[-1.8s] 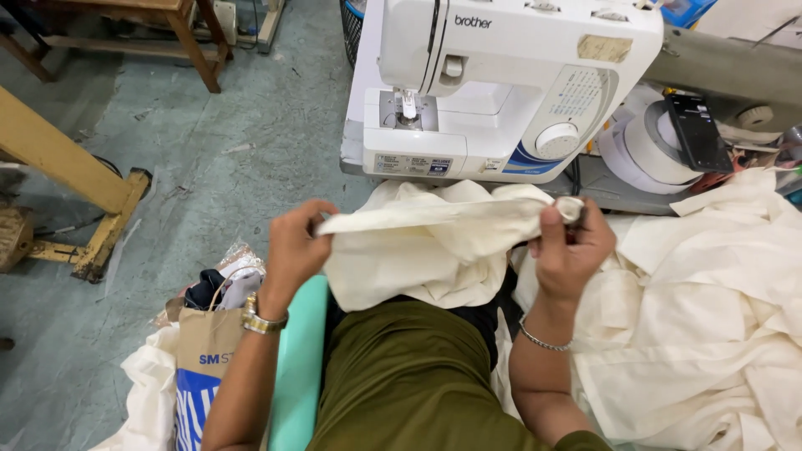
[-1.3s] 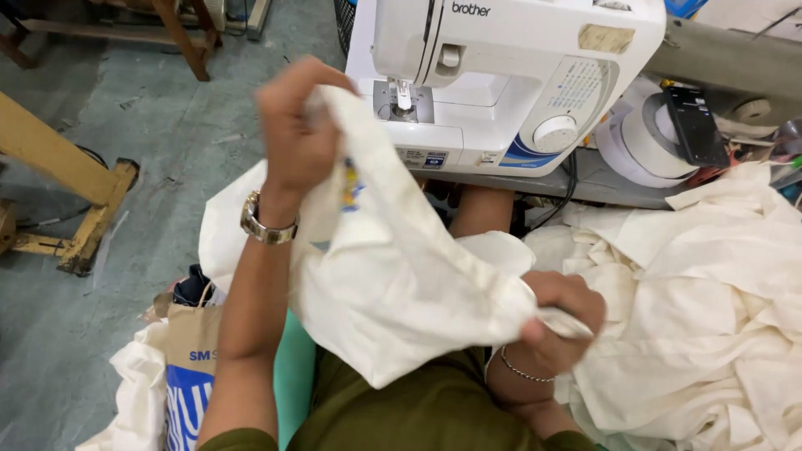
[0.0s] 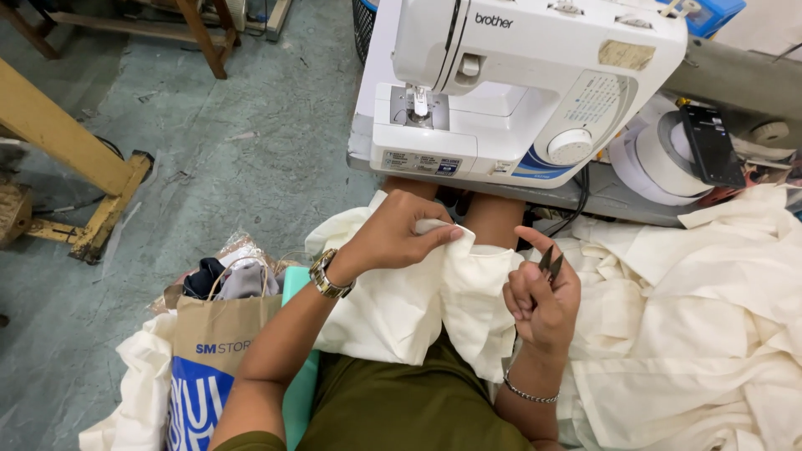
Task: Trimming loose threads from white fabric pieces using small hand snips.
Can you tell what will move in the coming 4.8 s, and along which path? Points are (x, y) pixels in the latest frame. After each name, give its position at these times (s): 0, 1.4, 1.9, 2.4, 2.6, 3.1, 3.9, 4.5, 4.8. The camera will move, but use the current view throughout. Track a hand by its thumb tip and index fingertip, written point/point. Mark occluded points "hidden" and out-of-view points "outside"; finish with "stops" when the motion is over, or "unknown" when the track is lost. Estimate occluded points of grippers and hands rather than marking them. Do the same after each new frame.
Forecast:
white garment with embroidered logo: (403, 294) (419, 288) (427, 291) (431, 293) (428, 283) (426, 283) (425, 287) (433, 281) (445, 278)
small red thread snips: (548, 269) (481, 208) hidden hidden hidden hidden hidden outside (697, 280)
left hand: (458, 230)/(458, 235) (430, 247)/(425, 248) (438, 278)/(436, 273) (435, 280)/(432, 274) (434, 280)/(432, 275) (433, 279)/(431, 276) (433, 280)/(432, 274) (462, 248)/(445, 253) (582, 261)/(564, 261)
right hand: (527, 266)/(519, 232) (483, 212)/(483, 197) (510, 230)/(500, 232) (711, 121)/(762, 151) (693, 124)/(756, 154) (677, 128)/(734, 147) (676, 127)/(730, 146) (800, 154)/outside (659, 263)/(655, 246)

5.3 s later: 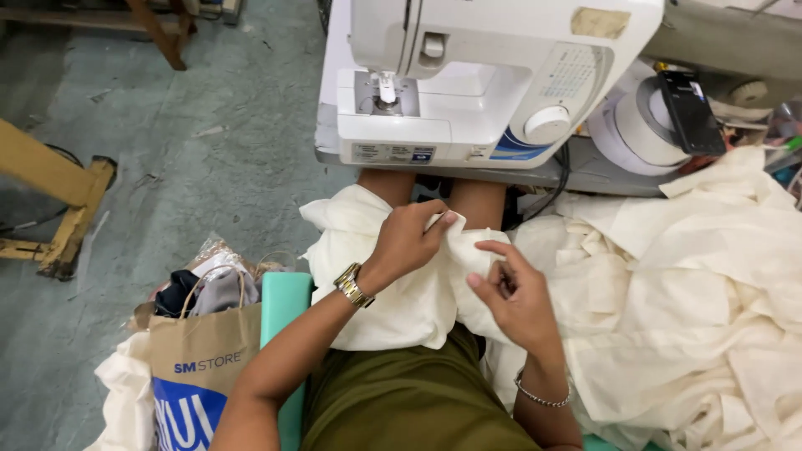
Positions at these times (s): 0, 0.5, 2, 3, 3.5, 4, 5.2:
white garment with embroidered logo: (403, 286) (392, 291) (384, 293) stops
small red thread snips: (506, 281) (502, 262) (438, 251) stops
left hand: (453, 216)/(454, 223) (443, 231)/(443, 226) (419, 222)/(423, 211) (420, 222)/(426, 214) (421, 222)/(427, 214) (421, 223)/(429, 215) (422, 224)/(430, 224)
right hand: (473, 273)/(482, 243) (473, 243)/(475, 237) (444, 230)/(415, 253) (444, 232)/(413, 253) (444, 231)/(415, 254) (444, 230)/(415, 251) (447, 232)/(427, 263)

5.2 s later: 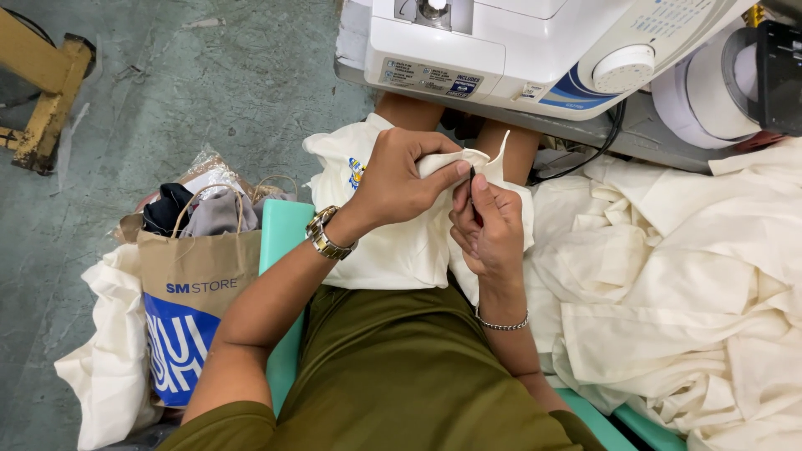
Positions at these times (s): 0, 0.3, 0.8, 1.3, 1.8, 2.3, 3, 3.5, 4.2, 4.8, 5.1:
left hand: (462, 163)/(472, 163) (461, 163)/(472, 162) (460, 162)/(470, 159) (461, 164)/(466, 163) (464, 164)/(469, 165) (465, 167)/(469, 168) (467, 168)/(473, 169) (466, 166)/(467, 174) (466, 168)/(471, 172) (458, 166)/(464, 177) (458, 164)/(464, 174)

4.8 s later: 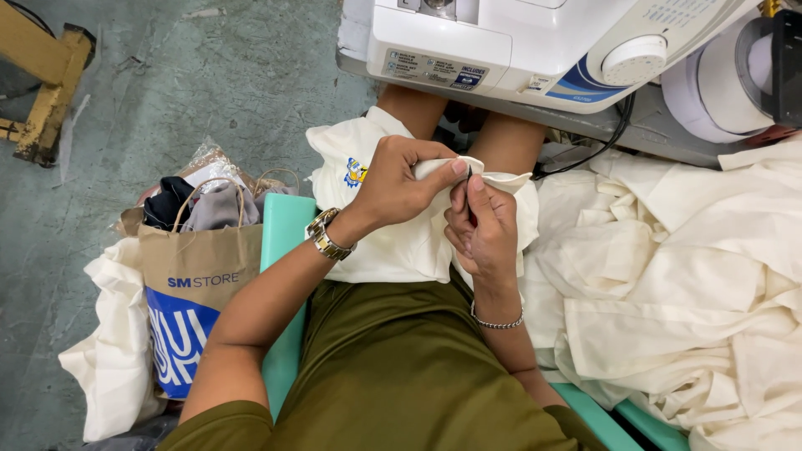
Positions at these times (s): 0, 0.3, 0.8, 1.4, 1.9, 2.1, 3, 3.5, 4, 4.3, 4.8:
white garment with embroidered logo: (407, 234) (409, 237) (421, 224) (419, 224) (416, 217) (426, 212) hidden hidden hidden hidden hidden
small red thread snips: (469, 192) (472, 200) (462, 189) (463, 184) (419, 153) (415, 153) (382, 128) (394, 152) (408, 160) stops
left hand: (463, 162)/(469, 174) (463, 160)/(469, 170) (437, 147)/(443, 144) (465, 173)/(454, 191) (429, 113)/(422, 140) (420, 110)/(409, 146) (379, 88)/(389, 118) (401, 114)/(408, 136) (420, 159)/(417, 183) stops
right hand: (482, 177)/(453, 208) (487, 178)/(454, 206) (434, 186)/(457, 156) (482, 183)/(475, 157) (394, 227)/(433, 156) (399, 215)/(402, 178) outside unknown

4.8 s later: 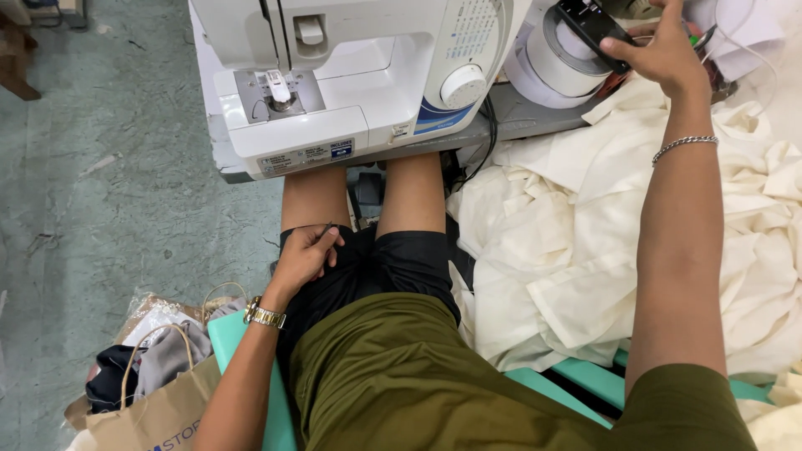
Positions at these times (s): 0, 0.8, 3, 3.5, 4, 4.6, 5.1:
small red thread snips: (326, 232) (340, 239) (374, 270) (277, 252) (171, 232) (330, 213) (318, 219)
white garment with embroidered logo: hidden hidden (573, 230) (284, 216) (331, 328) (348, 320) (340, 326)
left hand: (334, 228)/(340, 249) (351, 236)/(352, 258) (405, 291)/(382, 291) unknown
right hand: (599, 46)/outside (702, 204)/(724, 165) unknown

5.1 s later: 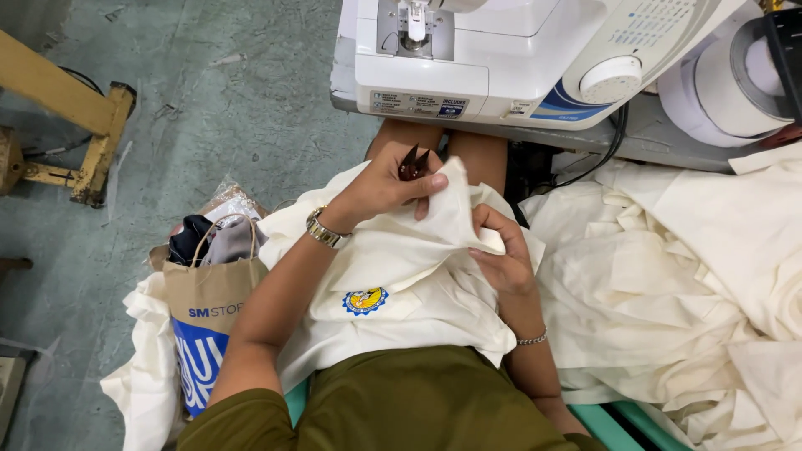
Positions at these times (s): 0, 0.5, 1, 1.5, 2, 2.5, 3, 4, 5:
small red thread snips: (412, 167) (430, 203) (516, 209) (456, 217) (481, 214) (506, 211) (512, 221) (456, 235) (470, 228)
white garment with embroidered logo: (395, 276) (389, 274) (366, 281) (368, 284) (368, 284) (367, 285) (360, 285) (369, 289) (360, 288)
left hand: (444, 180)/(449, 176) (442, 210)/(435, 213) (398, 180)/(403, 183) (406, 196)/(409, 201) (405, 201)/(405, 204) (404, 224)/(414, 213) (388, 218)/(415, 216) (408, 238)/(413, 223) (393, 233)/(419, 226)
right hand: (475, 246)/(479, 235) (430, 204)/(442, 187) (537, 197)/(531, 187) (424, 203)/(429, 207) (478, 199)/(470, 204) (499, 220)/(491, 235) (529, 193)/(504, 200) (420, 222)/(422, 231) (432, 236)/(428, 218)

